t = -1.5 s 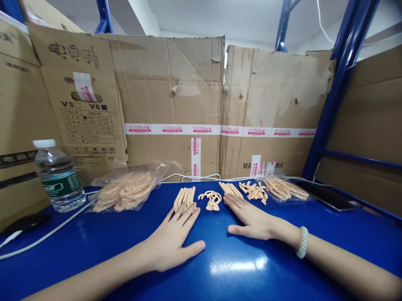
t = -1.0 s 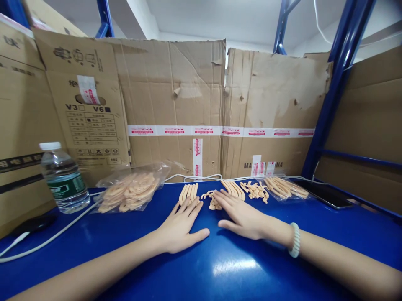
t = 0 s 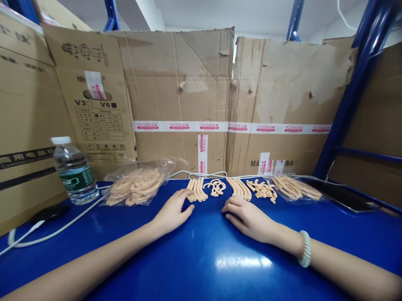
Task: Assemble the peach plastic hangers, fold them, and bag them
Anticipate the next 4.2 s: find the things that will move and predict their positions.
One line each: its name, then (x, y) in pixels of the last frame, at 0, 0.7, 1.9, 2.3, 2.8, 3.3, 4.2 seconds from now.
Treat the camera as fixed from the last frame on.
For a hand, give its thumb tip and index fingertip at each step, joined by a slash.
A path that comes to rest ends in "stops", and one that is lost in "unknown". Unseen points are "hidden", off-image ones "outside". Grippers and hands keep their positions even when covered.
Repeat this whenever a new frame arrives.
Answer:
peach plastic hanger arm: hidden (190, 188) (179, 186) (200, 208) (202, 205) (199, 214) (200, 222)
peach plastic hanger hook: hidden hidden (212, 183) (218, 198) (231, 194) (239, 201) (233, 203)
left hand: (191, 204)/(195, 193) (192, 206)/(195, 194) (186, 197)/(190, 200) (208, 207)/(211, 214) (217, 220)/(209, 212) (218, 225)/(209, 222) (219, 229)/(211, 232)
right hand: (229, 215)/(222, 217) (230, 216)/(222, 216) (213, 181)/(210, 183) (229, 200)/(224, 200) (229, 212)/(229, 195) (226, 218)/(227, 217) (222, 221)/(226, 223)

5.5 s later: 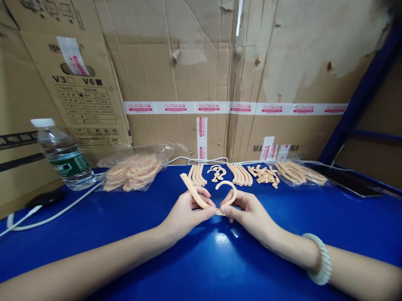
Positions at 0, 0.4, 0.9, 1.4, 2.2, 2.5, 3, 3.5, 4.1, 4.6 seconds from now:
peach plastic hanger arm: (197, 197) (198, 197) (195, 193) (194, 193) (194, 193) (195, 193) (199, 196) (200, 197) (185, 185) (198, 197)
peach plastic hanger hook: (234, 189) (226, 186) (223, 183) (223, 182) (224, 185) (224, 186) (215, 194) (217, 199) (212, 174) (225, 181)
peach plastic hanger arm: hidden hidden (234, 170) (241, 172) (236, 179) (241, 189) (238, 193) (237, 195) (234, 195) (242, 201)
left hand: (219, 211)/(209, 196) (221, 214)/(209, 200) (219, 207)/(208, 199) (218, 208)/(208, 198) (218, 209)/(203, 197) (220, 211)/(204, 197) (222, 220)/(206, 201) (222, 225)/(208, 206) (207, 195)/(194, 189) (190, 193)/(189, 187)
right hand: (217, 208)/(223, 210) (224, 192)/(220, 192) (237, 184)/(230, 185) (247, 167)/(239, 166) (230, 198)/(229, 191) (227, 207)/(226, 201) (225, 215)/(223, 199) (223, 220)/(225, 212) (234, 197)/(235, 194) (259, 198)/(258, 200)

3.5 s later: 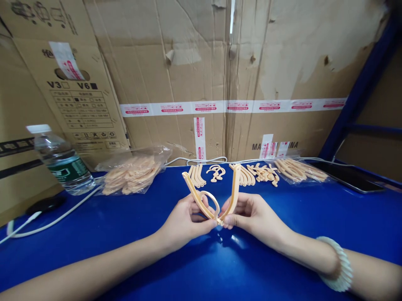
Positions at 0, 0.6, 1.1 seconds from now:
peach plastic hanger arm: (197, 199) (183, 187) (197, 199)
peach plastic hanger hook: (215, 200) (209, 175) (223, 182)
peach plastic hanger arm: (234, 196) (232, 196) (241, 201)
left hand: (220, 226)/(206, 208) (204, 197)/(192, 190) (188, 195)/(187, 189)
right hand: (221, 222)/(223, 214) (231, 198)/(233, 194) (258, 198)/(257, 200)

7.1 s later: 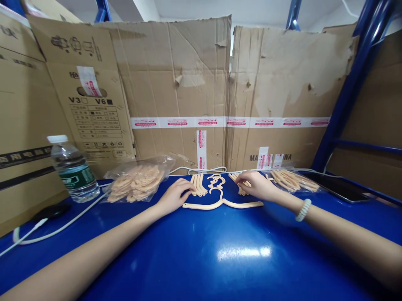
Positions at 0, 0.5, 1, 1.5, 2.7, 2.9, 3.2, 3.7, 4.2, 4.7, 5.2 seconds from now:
peach plastic hanger arm: hidden (191, 183) (190, 183) (186, 180) (206, 199) (203, 200) (202, 202) (201, 214) (202, 214) (202, 207) (204, 205)
peach plastic hanger hook: hidden hidden (213, 174) (216, 171) (229, 194) (227, 188) (240, 185) (230, 191) (234, 191) (231, 193) (226, 191)
left hand: (191, 190)/(197, 193) (191, 191)/(195, 193) (190, 191)/(195, 193) (191, 186)/(193, 190) (222, 207)/(213, 206) (222, 208)/(212, 207) (222, 212)/(213, 209) (223, 215)/(215, 219) (225, 218)/(216, 221) (223, 216)/(213, 206) (227, 217)/(212, 206)
right hand: (242, 183)/(236, 185) (224, 177)/(222, 178) (209, 180)/(209, 177) (216, 173)/(217, 172) (238, 193)/(235, 192) (234, 197)/(231, 198) (229, 204)/(231, 201) (226, 213)/(228, 214) (226, 214)/(232, 217) (225, 210)/(231, 218) (237, 187)/(235, 189)

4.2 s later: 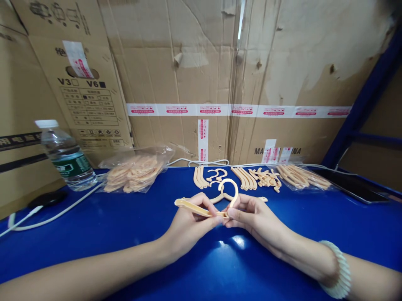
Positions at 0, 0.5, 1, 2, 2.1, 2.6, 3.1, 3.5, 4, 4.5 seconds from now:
peach plastic hanger arm: (199, 210) (199, 202) (201, 200) (198, 197) (198, 197) (198, 196) (202, 198) (201, 200) (185, 178) (202, 206)
peach plastic hanger hook: (236, 186) (233, 188) (227, 186) (224, 185) (224, 186) (210, 199) (211, 202) (219, 195) (216, 165) (227, 183)
peach plastic hanger arm: hidden (239, 176) (239, 176) (239, 183) (238, 176) (239, 186) (238, 194) (237, 195) (234, 191) (243, 207)
left hand: (225, 216)/(214, 218) (222, 213)/(212, 201) (227, 215)/(211, 201) (226, 212)/(208, 203) (226, 213)/(208, 203) (224, 218)/(210, 205) (225, 224)/(216, 212) (226, 225)/(222, 218) (204, 185)/(197, 183) (198, 208)/(193, 204)
right hand: (225, 212)/(232, 214) (225, 207)/(231, 216) (240, 181)/(237, 183) (246, 179)/(243, 178) (242, 185)/(244, 173) (229, 208)/(226, 194) (226, 219)/(226, 211) (224, 217)/(227, 213) (245, 194)/(246, 190) (259, 203)/(259, 204)

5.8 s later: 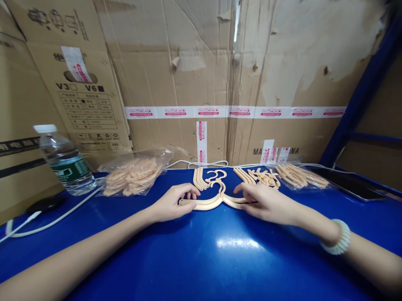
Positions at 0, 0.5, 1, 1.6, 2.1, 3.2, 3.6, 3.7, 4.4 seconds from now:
left hand: (194, 204)/(200, 198) (193, 207)/(199, 204) (189, 192)/(189, 193) (188, 187)/(188, 189) (184, 187)/(185, 189) (184, 188)/(186, 192) (186, 188)/(186, 192) (185, 188)/(186, 192) (185, 188)/(189, 189)
right hand: (244, 207)/(237, 199) (242, 212)/(246, 218) (232, 234)/(226, 236) (230, 238)/(223, 241) (231, 238)/(224, 242) (232, 239)/(225, 243) (231, 238)/(226, 244) (231, 237)/(225, 243) (228, 174)/(221, 174)

